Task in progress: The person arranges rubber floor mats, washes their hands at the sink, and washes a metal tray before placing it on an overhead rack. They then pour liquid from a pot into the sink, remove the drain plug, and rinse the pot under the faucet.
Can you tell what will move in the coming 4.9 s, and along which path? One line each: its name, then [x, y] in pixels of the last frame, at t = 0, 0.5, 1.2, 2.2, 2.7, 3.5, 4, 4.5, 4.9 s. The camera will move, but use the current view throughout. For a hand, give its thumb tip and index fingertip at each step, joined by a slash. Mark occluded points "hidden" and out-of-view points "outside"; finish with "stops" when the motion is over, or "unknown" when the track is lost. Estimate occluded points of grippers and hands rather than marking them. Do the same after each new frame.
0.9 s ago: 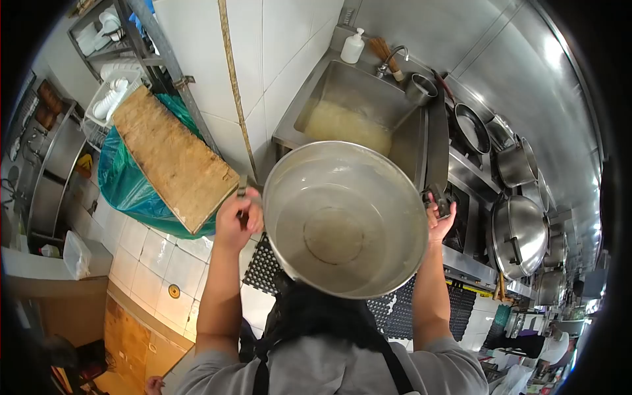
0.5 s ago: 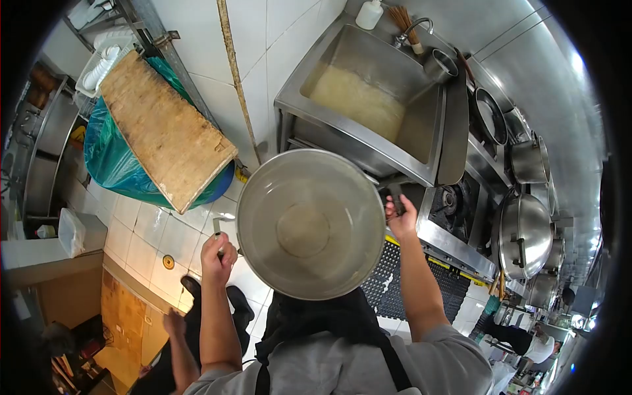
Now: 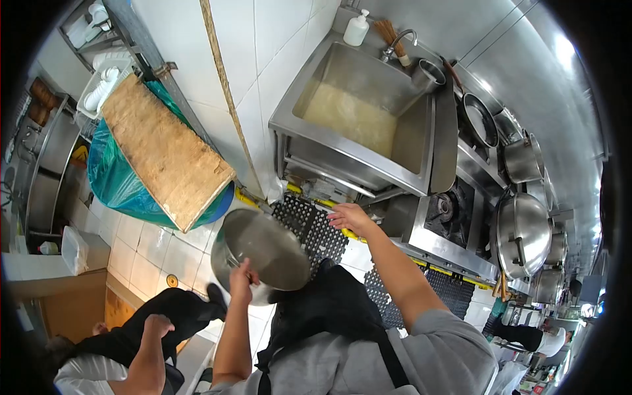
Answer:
large steel stockpot: [260, 256] [230, 272] [233, 287] [223, 277] [221, 265] [216, 280] [212, 288] [269, 301] [390, 321]
round metal drain plug: hidden hidden [351, 131] [366, 112] [367, 52] stops
left hand: [243, 256]/[247, 267] [197, 290]/[206, 289] [181, 334]/[198, 337] [173, 323]/[188, 325] [174, 309]/[191, 311] [170, 309]/[181, 312] [175, 299]/[185, 302] [204, 311]/[213, 324] outside/[341, 393]
right hand: [338, 204]/[336, 206] [383, 128]/[381, 130] [348, 139]/[348, 133] [374, 106]/[370, 108] [374, 50]/[373, 52] [381, 110]/[379, 115] [380, 180]/[384, 174] [345, 256]/[347, 254] [368, 229]/[348, 239]

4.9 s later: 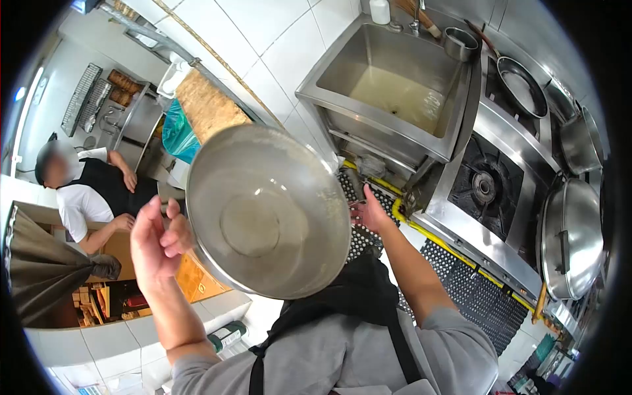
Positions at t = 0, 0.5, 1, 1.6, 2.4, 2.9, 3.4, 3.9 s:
large steel stockpot: [268, 211] [307, 100] [395, 40] [406, 74] [396, 54] [396, 53] [396, 55] [390, 65]
left hand: [153, 194]/[171, 208] [131, 29]/[157, 35] outside [403, 15]/[395, 21] [374, 33]/[369, 42] [361, 43]/[358, 50] [358, 38]/[355, 47] [356, 62]/[342, 58]
right hand: [369, 183]/[354, 195] [435, 115]/[407, 116] [428, 115]/[421, 117] [459, 153]/[453, 151] [436, 58]/[433, 60] [406, 12]/[409, 23] [418, 35]/[419, 38] [449, 41]/[451, 36]

